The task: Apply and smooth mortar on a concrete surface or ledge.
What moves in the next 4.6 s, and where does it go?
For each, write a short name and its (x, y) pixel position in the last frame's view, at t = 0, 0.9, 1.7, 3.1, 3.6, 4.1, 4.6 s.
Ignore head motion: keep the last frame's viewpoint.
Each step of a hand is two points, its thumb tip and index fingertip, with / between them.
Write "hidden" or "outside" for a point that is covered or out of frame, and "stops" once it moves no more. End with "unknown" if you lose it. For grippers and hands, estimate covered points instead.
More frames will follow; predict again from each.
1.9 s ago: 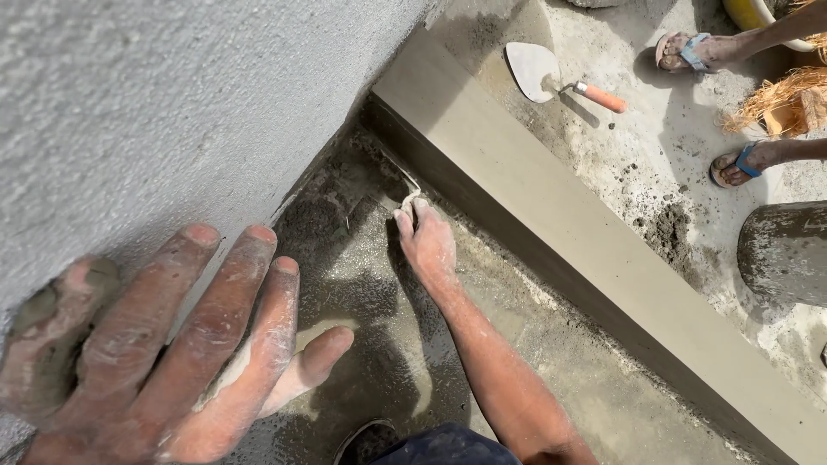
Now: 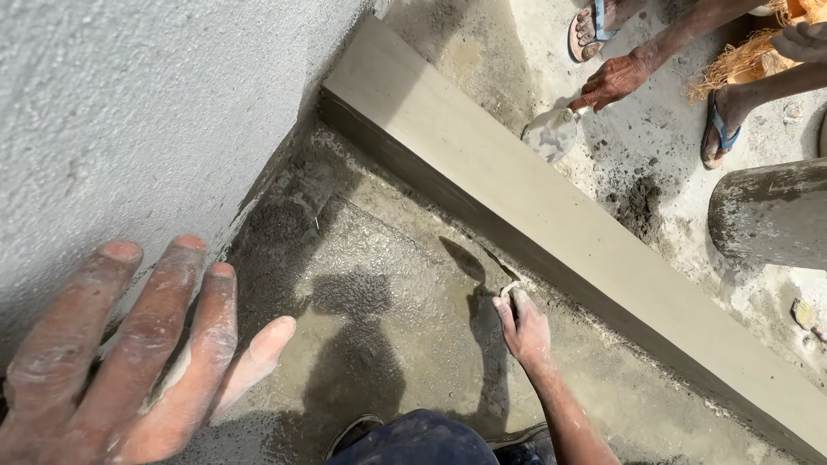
small steel trowel with mortar-coated handle: (507, 274) (374, 131) (559, 262) (732, 377) (667, 341) (791, 453) outside
right hand: (498, 297)/(509, 289) (377, 181)/(403, 190) (565, 297)/(569, 302) (727, 405)/(746, 424) (671, 376)/(673, 373) outside outside

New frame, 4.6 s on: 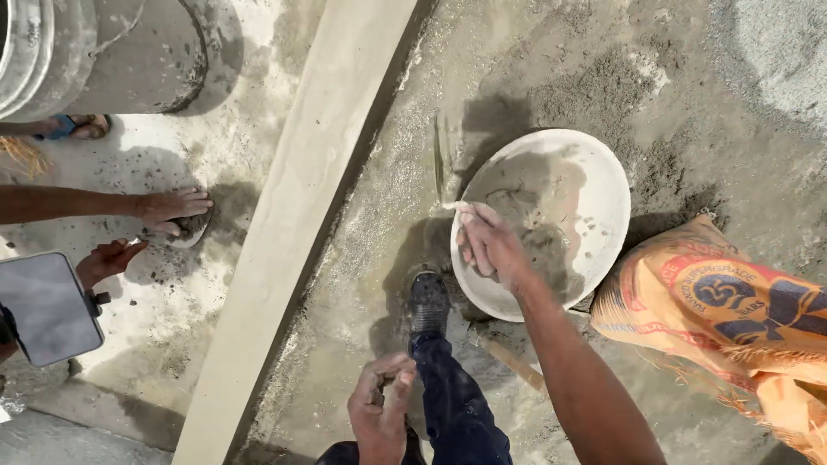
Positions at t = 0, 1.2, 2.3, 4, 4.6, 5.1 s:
small steel trowel with mortar-coated handle: (441, 178) (327, 264) (328, 278) (348, 237) (382, 178) (348, 237)
left hand: (408, 378)/(402, 365) (369, 288)/(357, 284) (383, 283)/(362, 279) (132, 259)/(147, 276) (379, 307)/(358, 302) (356, 361)/(337, 346)
right hand: (465, 217)/(458, 219) (365, 245)/(370, 236) (365, 290)/(357, 283) (359, 256)/(360, 246) (397, 198)/(395, 188) (352, 263)/(358, 248)

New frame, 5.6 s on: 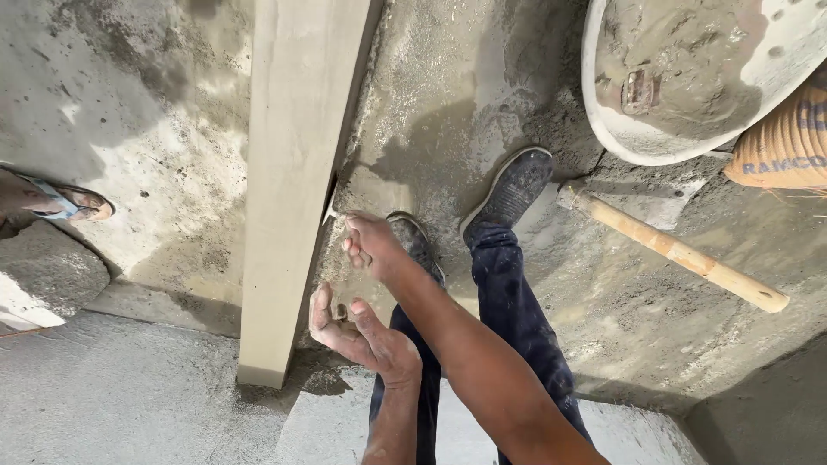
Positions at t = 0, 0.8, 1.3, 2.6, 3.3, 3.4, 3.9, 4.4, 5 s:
small steel trowel with mortar-coated handle: (331, 203) outside outside outside outside outside outside outside outside
left hand: (355, 300)/(325, 288) (706, 77)/(670, 59) outside outside outside outside outside outside outside
right hand: (349, 212)/(339, 211) outside outside outside outside outside outside outside outside

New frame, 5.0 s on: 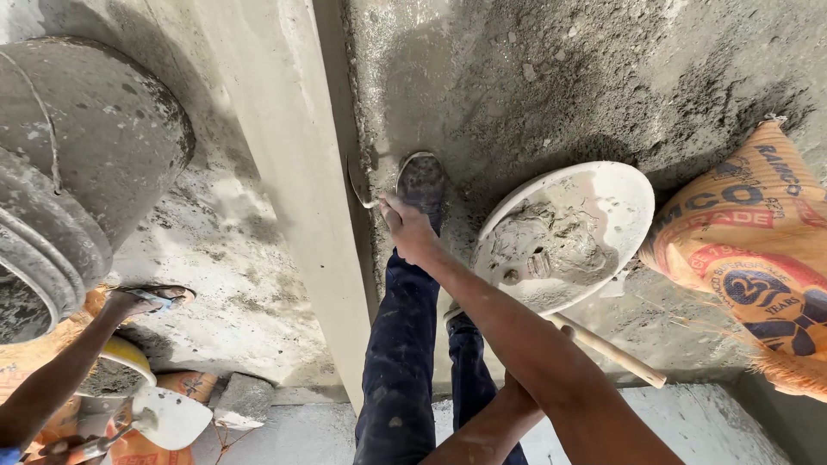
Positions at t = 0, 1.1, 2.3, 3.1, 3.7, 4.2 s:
small steel trowel with mortar-coated handle: (360, 187) (517, 206) (508, 266) (369, 221) (368, 198) (386, 229)
left hand: (582, 360)/(572, 343) (568, 362)/(539, 334) (574, 408)/(561, 391) (535, 403)/(529, 400) (543, 409)/(533, 407) (550, 434)/(544, 401)
right hand: (384, 208)/(381, 193) (534, 254)/(518, 265) (532, 296)/(520, 302) (387, 253)/(399, 242) (389, 230)/(402, 225) (397, 257)/(410, 249)

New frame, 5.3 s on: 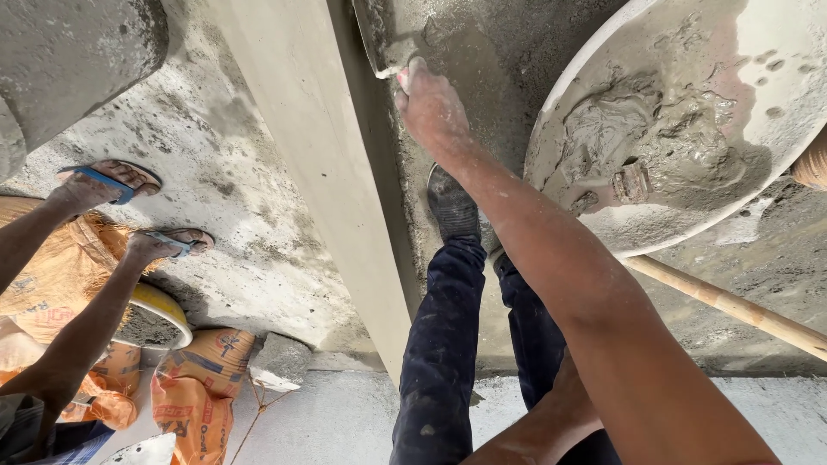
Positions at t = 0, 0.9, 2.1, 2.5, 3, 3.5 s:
small steel trowel with mortar-coated handle: (376, 45) (377, 138) (395, 216) (387, 111) (386, 160) (367, 106)
left hand: (648, 401)/(634, 360) (669, 404)/(650, 363) (637, 390)/(627, 368) (642, 421)/(629, 367) (649, 420)/(635, 381) (654, 410)/(642, 376)
right hand: (403, 97)/(418, 79) (405, 175)/(412, 168) (412, 246)/(414, 239) (399, 127)/(404, 139) (398, 179)/(402, 178) (378, 113)/(388, 132)

